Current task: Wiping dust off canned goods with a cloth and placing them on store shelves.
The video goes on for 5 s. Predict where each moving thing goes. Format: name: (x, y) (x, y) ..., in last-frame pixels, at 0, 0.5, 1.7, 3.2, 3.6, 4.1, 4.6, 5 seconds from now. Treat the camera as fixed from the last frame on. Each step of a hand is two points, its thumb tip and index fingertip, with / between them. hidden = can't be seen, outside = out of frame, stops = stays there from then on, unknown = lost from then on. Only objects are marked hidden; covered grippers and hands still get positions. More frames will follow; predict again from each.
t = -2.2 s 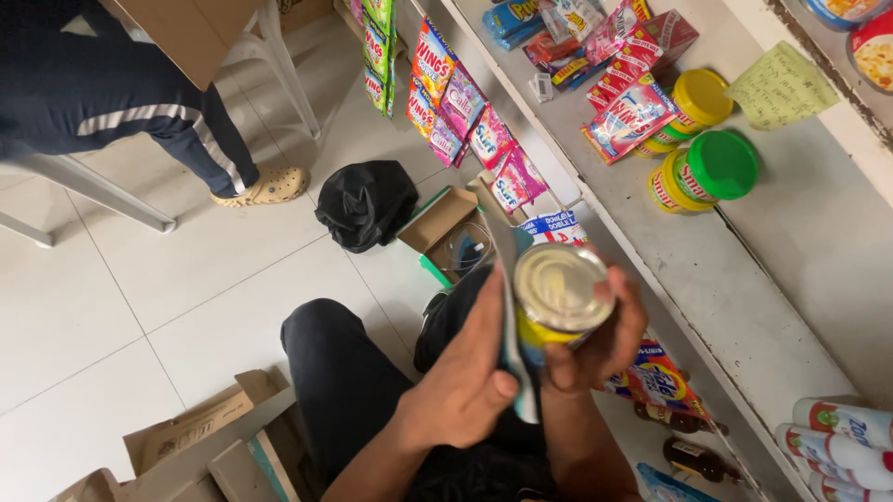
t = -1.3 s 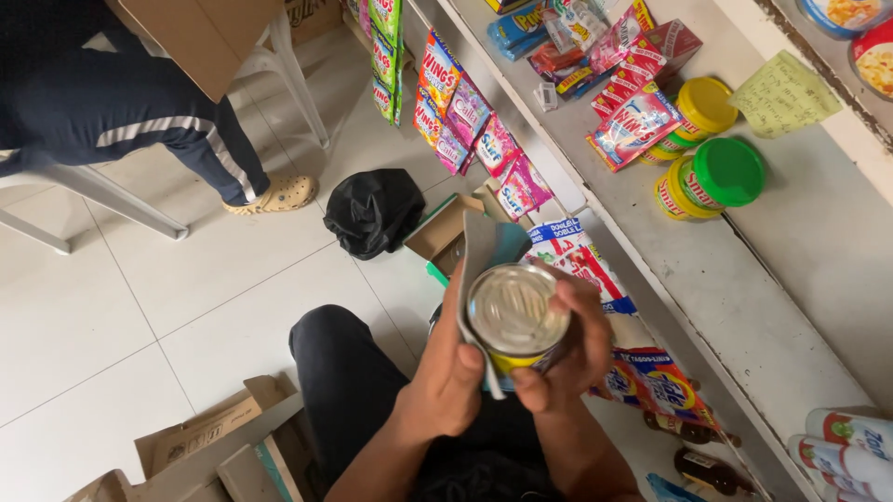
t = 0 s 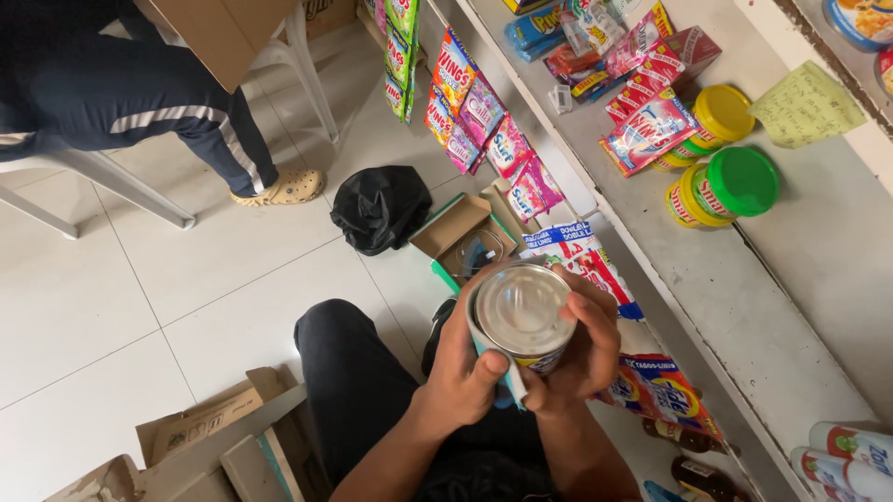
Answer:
yellow and blue labeled tin can: (525, 319) (545, 307) (532, 318) (535, 311) (527, 319) (533, 314) (525, 324) (528, 312)
gray and blue cloth: (486, 339) (504, 343) (486, 342) (488, 332) (483, 337) (490, 338) (481, 337) (490, 335)
left hand: (500, 357)/(505, 268) (508, 348)/(519, 271) (477, 333)/(511, 262) (482, 329)/(503, 261) (472, 329)/(496, 267) (481, 335)/(503, 263) (472, 335)/(500, 267) (486, 340)/(496, 270)
right hand: (518, 370)/(569, 297) (541, 361)/(601, 289) (531, 369)/(577, 292) (529, 357)/(586, 293) (521, 364)/(573, 296) (527, 362)/(578, 292) (522, 374)/(568, 300) (530, 360)/(573, 286)

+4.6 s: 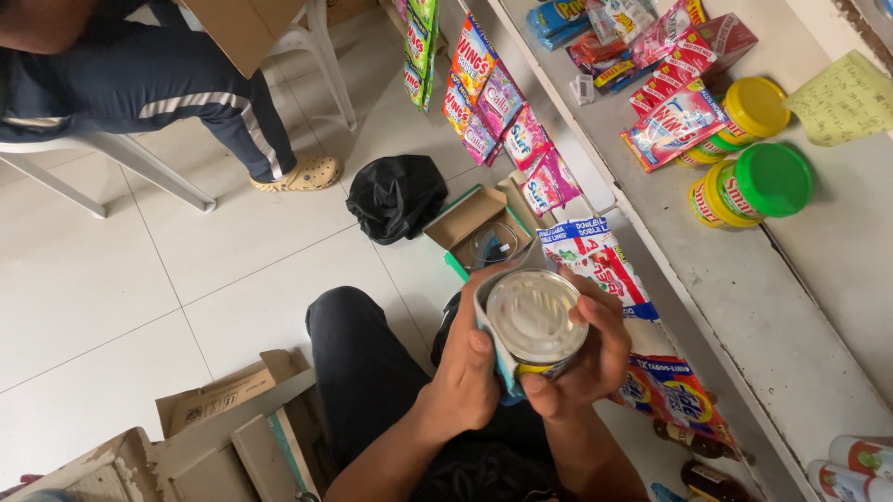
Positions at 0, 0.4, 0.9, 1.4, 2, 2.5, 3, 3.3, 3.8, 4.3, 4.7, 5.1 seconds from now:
yellow and blue labeled tin can: (536, 323) (540, 312) (521, 325) (550, 301) (550, 308) (547, 306) (552, 312) (556, 304) (529, 322) (532, 324) (551, 306) (526, 325)
gray and blue cloth: (491, 335) (501, 334) (478, 333) (509, 330) (508, 333) (505, 333) (514, 334) (517, 337) (490, 330) (490, 332) (513, 335) (489, 325)
left hand: (482, 332)/(513, 265) (496, 338)/(508, 268) (463, 328)/(504, 268) (506, 333)/(517, 261) (503, 336)/(515, 261) (500, 332)/(517, 258) (511, 324)/(533, 261) (514, 329)/(526, 253) (478, 325)/(507, 258) (483, 330)/(509, 263) (515, 343)/(518, 261) (477, 329)/(503, 257)
right hand: (531, 373)/(581, 301) (540, 360)/(587, 287) (517, 374)/(561, 300) (551, 354)/(601, 280) (548, 355)/(601, 285) (544, 355)/(596, 285) (556, 361)/(604, 289) (557, 354)/(603, 280) (527, 365)/(571, 295) (529, 370)/(571, 297) (550, 358)/(601, 286) (521, 368)/(567, 298)

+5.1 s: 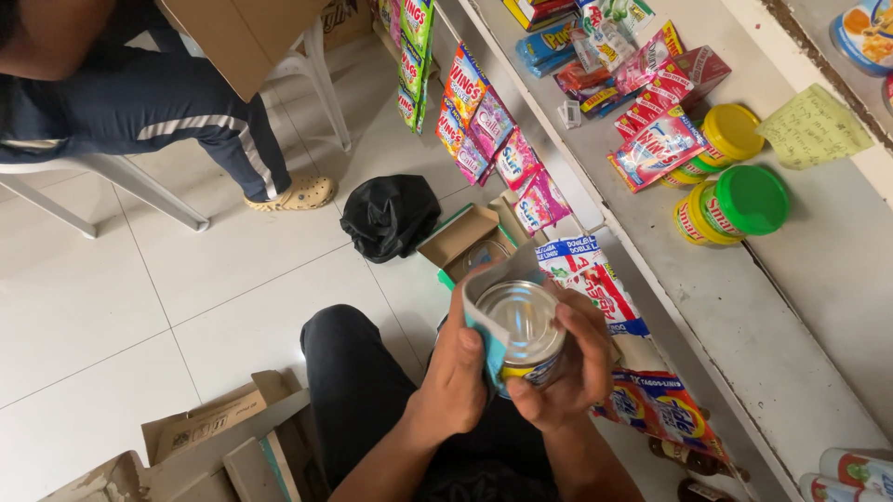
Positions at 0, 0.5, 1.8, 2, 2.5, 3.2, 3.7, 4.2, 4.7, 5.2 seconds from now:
yellow and blue labeled tin can: (523, 333) (538, 323) (532, 333) (543, 323) (528, 326) (531, 322) stops
gray and blue cloth: (487, 332) (500, 346) (488, 341) (500, 347) (485, 336) (490, 335) stops
left hand: (475, 336)/(500, 266) (493, 339)/(512, 270) (483, 336)/(513, 271) (497, 346)/(517, 274) (480, 331)/(508, 271) (487, 331)/(512, 268) stops
right hand: (518, 376)/(562, 307) (535, 369)/(585, 303) (527, 378)/(576, 310) (542, 373)/(597, 308) (524, 372)/(569, 303) (529, 368)/(575, 299) (531, 366)/(576, 300) stops

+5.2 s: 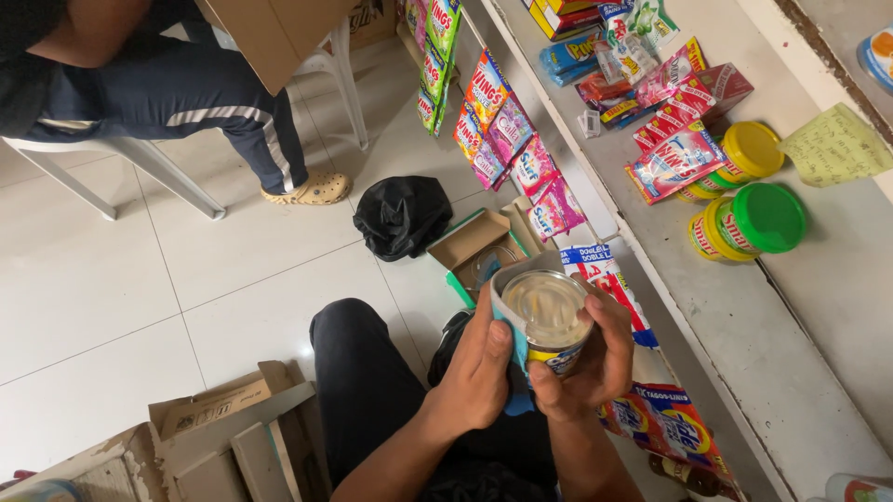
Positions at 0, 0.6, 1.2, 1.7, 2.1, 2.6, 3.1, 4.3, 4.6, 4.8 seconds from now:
yellow and blue labeled tin can: (546, 321) (539, 326) (527, 337) (532, 334) (547, 321) (535, 319) (539, 322) (546, 315) (524, 318) (553, 302)
gray and blue cloth: (508, 329) (498, 322) (489, 322) (491, 323) (500, 344) (495, 347) (498, 351) (505, 350) (490, 325) (514, 333)
left hand: (502, 325)/(529, 271) (488, 314)/(527, 269) (464, 311)/(509, 266) (470, 314)/(519, 271) (488, 324)/(527, 278) (486, 338)/(511, 276) (490, 343)/(518, 279) (511, 354)/(511, 279) (488, 330)/(487, 259) (513, 344)/(504, 271)
right hand: (542, 363)/(592, 301) (531, 369)/(579, 306) (515, 380)/(561, 314) (521, 377)/(569, 313) (538, 366)/(598, 303) (526, 365)/(579, 304) (529, 367)/(586, 307) (545, 361)/(602, 296) (520, 358)/(555, 288) (548, 346)/(606, 281)

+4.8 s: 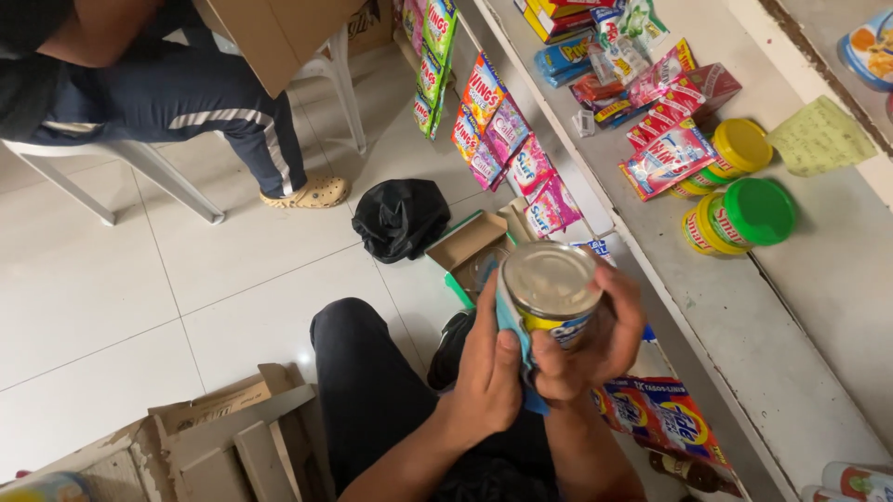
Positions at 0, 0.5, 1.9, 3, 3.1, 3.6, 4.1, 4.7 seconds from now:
yellow and blue labeled tin can: (550, 294) (547, 304) (523, 308) (571, 303) (570, 299) (569, 305) (557, 305) (545, 325)
gray and blue cloth: (511, 323) (510, 330) (444, 301) (466, 329) (458, 337) (462, 331) (443, 336) (454, 328)
left hand: (510, 334)/(501, 264) (507, 337)/(508, 268) (428, 328)/(467, 294) (457, 365)/(486, 311) (436, 373)/(464, 329) (427, 374)/(470, 314) (417, 380)/(443, 339) (426, 346)/(461, 316)
right hand: (544, 338)/(601, 273) (544, 347)/(603, 286) (479, 344)/(587, 274) (536, 336)/(640, 271) (537, 333)/(637, 266) (534, 351)/(634, 269) (527, 344)/(622, 269) (508, 359)/(605, 282)

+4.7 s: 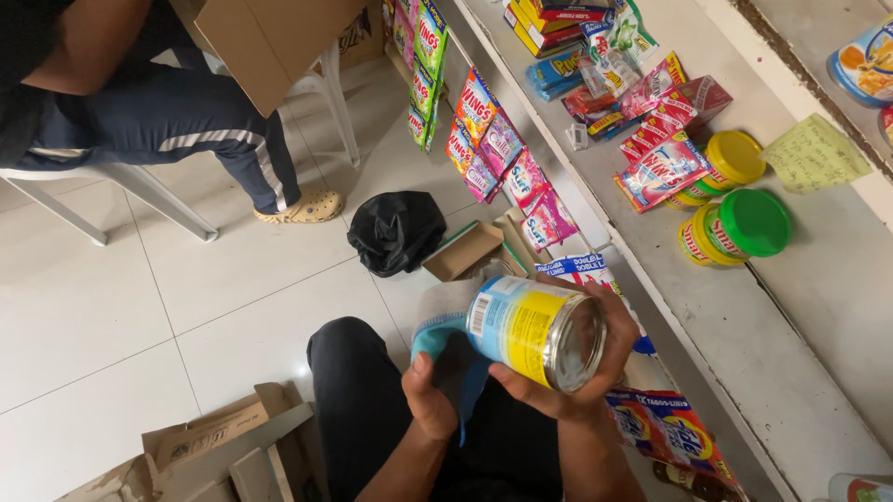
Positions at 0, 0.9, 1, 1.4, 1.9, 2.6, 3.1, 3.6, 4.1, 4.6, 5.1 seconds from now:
yellow and blue labeled tin can: (536, 332) (547, 341) (554, 335) (541, 320) (551, 341) (544, 303) (547, 303) (539, 325) (535, 341) (532, 326) (529, 340)
gray and blue cloth: (449, 337) (462, 332) (465, 332) (450, 342) (457, 329) (449, 324) (484, 336) (463, 338) (453, 356) (461, 346) (470, 354)
left hand: (422, 356)/(457, 324) (457, 343)/(491, 309) (454, 340)/(489, 307) (401, 339)/(445, 296) (453, 342)/(486, 310) (427, 331)/(457, 331) (498, 381)/(523, 304) (483, 354)/(496, 309) (486, 377)/(486, 300) (509, 384)/(480, 285) (504, 405)/(489, 284)
right hand: (502, 366)/(594, 287) (508, 369)/(605, 299) (516, 361)/(615, 293) (514, 354)/(597, 280) (518, 375)/(609, 296) (509, 331)/(602, 272) (504, 341)/(579, 271) (513, 373)/(561, 278) (504, 377)/(548, 301) (515, 373)/(557, 283) (506, 372)/(547, 283)

